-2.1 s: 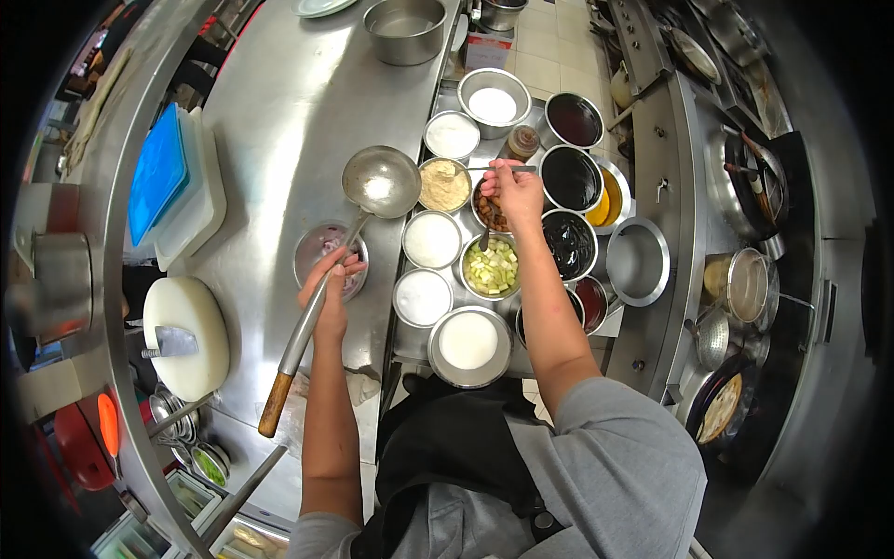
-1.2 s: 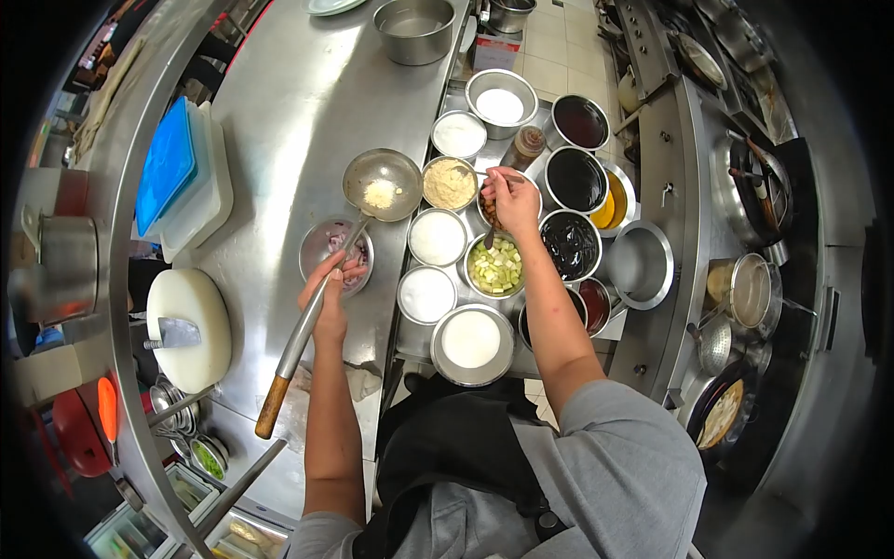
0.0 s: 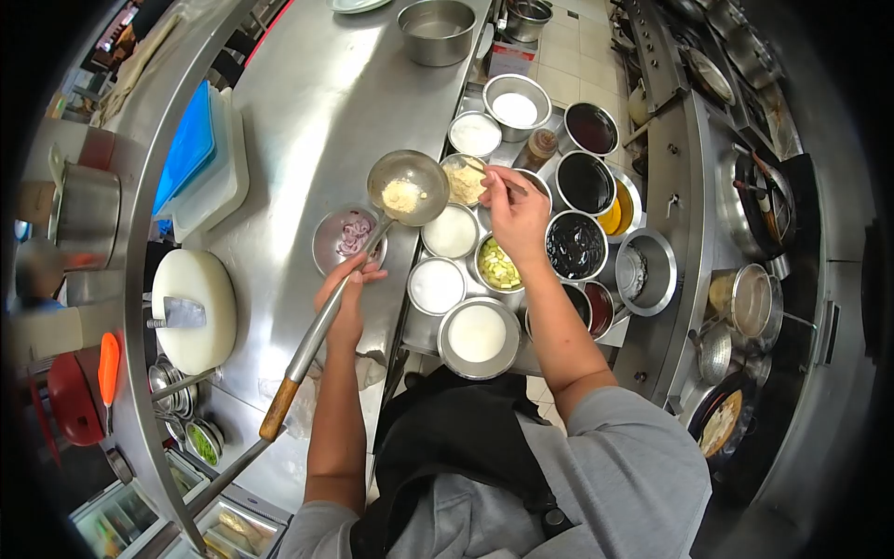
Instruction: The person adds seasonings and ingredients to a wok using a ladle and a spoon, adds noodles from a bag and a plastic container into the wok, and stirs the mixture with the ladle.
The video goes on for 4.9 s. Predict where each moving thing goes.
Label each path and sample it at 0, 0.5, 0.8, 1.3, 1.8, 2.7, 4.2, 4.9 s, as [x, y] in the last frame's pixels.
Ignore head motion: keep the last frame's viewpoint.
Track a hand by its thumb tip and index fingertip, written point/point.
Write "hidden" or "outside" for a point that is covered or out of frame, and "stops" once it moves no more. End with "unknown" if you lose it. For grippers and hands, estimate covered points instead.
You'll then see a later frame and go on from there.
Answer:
long steel ladle with wooden grip: [360, 264] [327, 329] [328, 327] [332, 315] [346, 307] [339, 314] [355, 475] [661, 495]
small metal spoon: [489, 173] [491, 251] [485, 249] [484, 248] [452, 244] [478, 242] [449, 396] hidden
left hand: [359, 272]/[362, 254] [320, 351]/[324, 327] [319, 349]/[323, 326] [326, 335]/[329, 313] [344, 318]/[349, 299] [335, 331]/[338, 311] [359, 475]/[362, 457] [645, 494]/[673, 480]
right hand: [492, 178]/[488, 173] [499, 255]/[497, 250] [489, 250]/[485, 248] [498, 249]/[490, 248] [454, 243]/[451, 235] [486, 241]/[481, 242] [447, 405]/[456, 392] [631, 526]/[635, 514]

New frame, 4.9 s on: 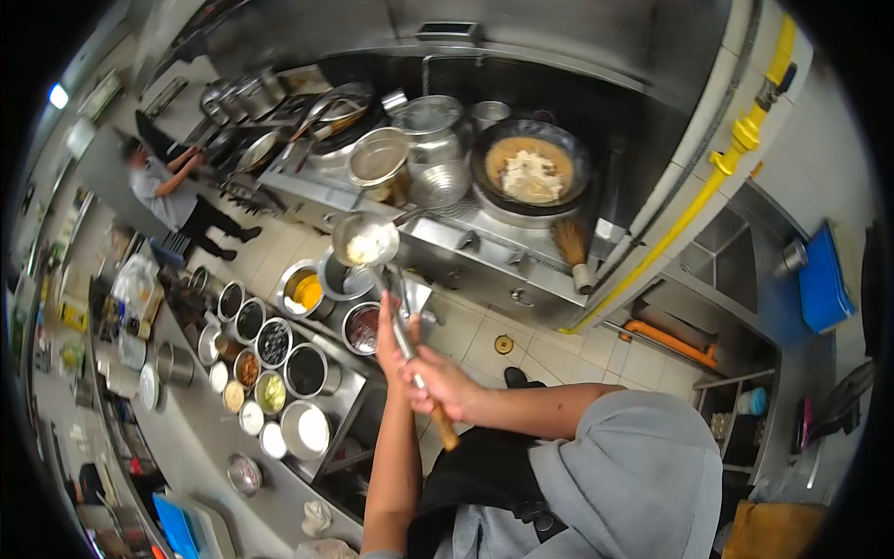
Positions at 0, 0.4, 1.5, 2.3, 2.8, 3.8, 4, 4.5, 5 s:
long steel ladle with wooden grip: [395, 310] [547, 196] [563, 161] [551, 175] [550, 166] [552, 184] [545, 185] [542, 166] [516, 172]
left hand: [424, 321]/[388, 293] [483, 362]/[466, 345] [409, 388]/[411, 388] [408, 365]/[408, 369] [409, 372]/[411, 373] [400, 380]/[404, 382] [403, 384]/[406, 385] [408, 384]/[410, 385] [413, 387]/[415, 390]
right hand: [415, 355]/[409, 347] [557, 221]/[560, 221] [570, 186]/[574, 180] [549, 191]/[554, 188] [550, 191]/[550, 194] [542, 197]/[544, 206] [533, 193]/[534, 202] [531, 182]/[534, 187] [504, 192]/[514, 200]

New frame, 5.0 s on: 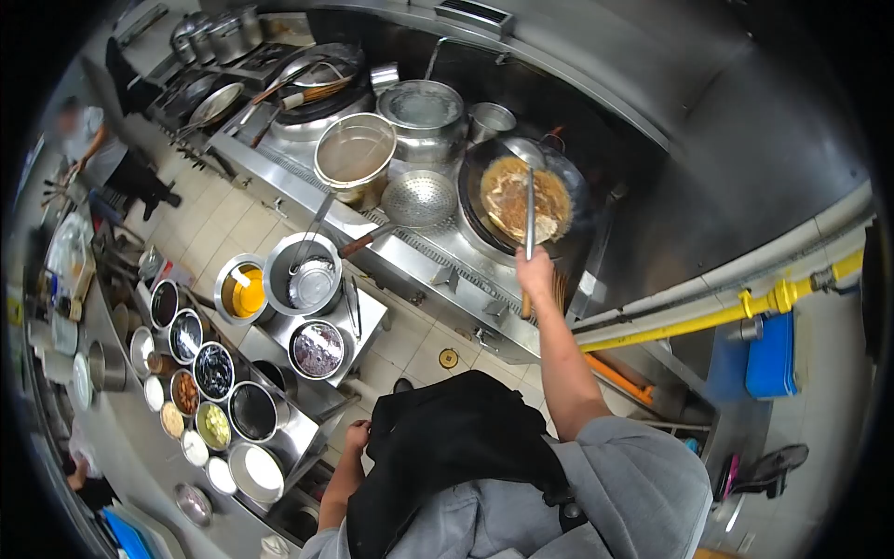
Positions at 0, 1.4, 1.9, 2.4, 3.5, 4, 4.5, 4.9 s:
long steel ladle with wooden grip: [529, 217] [399, 215] stops
left hand: [370, 421]/[371, 422] [433, 502]/[439, 504] [446, 511]/[450, 511] [452, 511]/[455, 512] [504, 554]/[504, 554] [504, 547]/[507, 546] [515, 543]/[518, 542] [524, 538]/[526, 534]
right hand: [518, 247]/[525, 258] [490, 351]/[490, 347] [492, 349]/[493, 347] [490, 349]/[491, 346] [494, 353]/[492, 352] [493, 354]/[491, 352] [493, 352]/[491, 354] [490, 368]/[491, 364]

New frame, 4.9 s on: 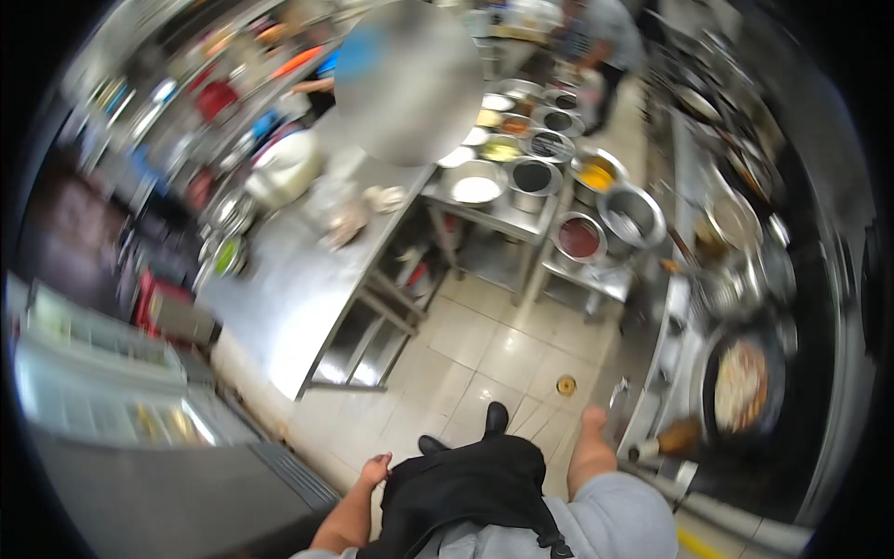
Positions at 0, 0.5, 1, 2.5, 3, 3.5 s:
left hand: [390, 452]/[391, 458] [361, 505]/[367, 512] [288, 489]/[294, 493] [169, 265]/[171, 266] unknown
right hand: [586, 408]/[587, 411] [426, 405]/[433, 407] [279, 446]/[288, 439] [189, 274]/[194, 271] unknown

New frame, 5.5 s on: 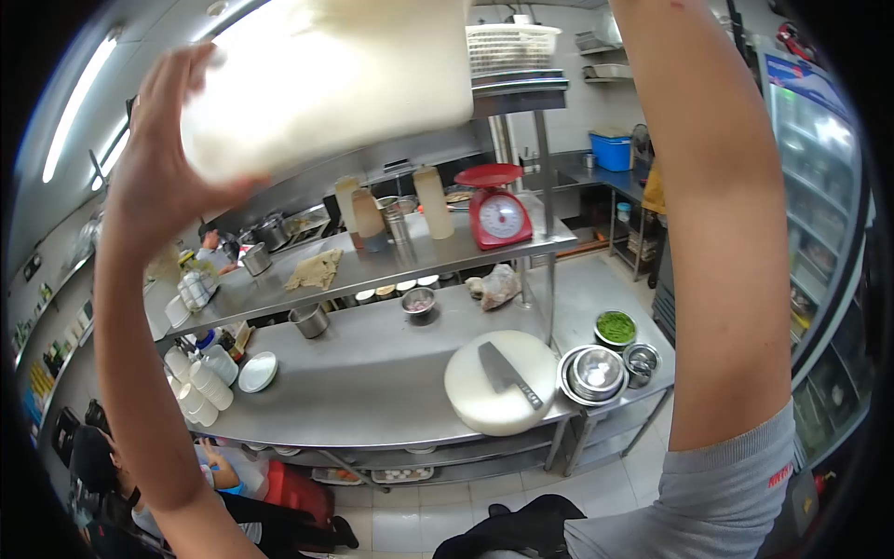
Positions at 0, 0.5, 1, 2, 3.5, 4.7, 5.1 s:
clear noodle bag with green print: hidden [803, 238] [854, 376] [735, 348] [546, 161] [445, 179] [441, 175]
translucent plastic tub of noodles: hidden [674, 393] [655, 372] [568, 318] [552, 226] hidden hidden

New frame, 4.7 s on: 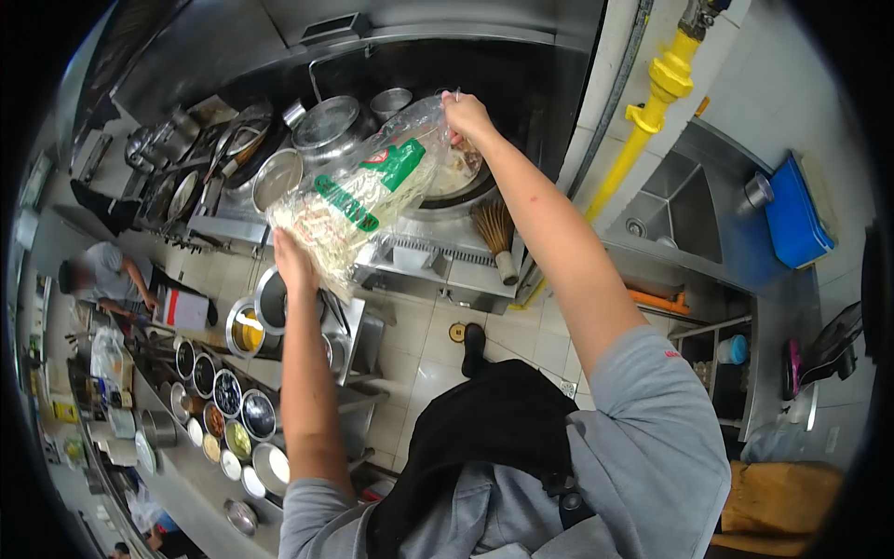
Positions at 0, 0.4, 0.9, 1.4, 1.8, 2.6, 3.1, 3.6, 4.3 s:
clear noodle bag with green print: [366, 193] [390, 128] [400, 101] [411, 97] [410, 93] [421, 82] [415, 58] [406, 57] [394, 57]
left hand: [276, 230]/[286, 223] [322, 77]/[329, 87] [352, 36]/[359, 39] [379, 28]/[386, 34] [366, 9]/[375, 16] [394, 103]/[390, 105] [384, 77]/[386, 80] [373, 66]/[374, 67] [391, 112]/[368, 95]
right hand: [442, 96]/[443, 113] [458, 119]/[455, 126] [457, 121]/[459, 130] [408, 85]/[425, 66] [417, 67]/[413, 68] [429, 61]/[422, 64] [432, 39]/[427, 43] [422, 30]/[417, 32] [411, 61]/[403, 63]

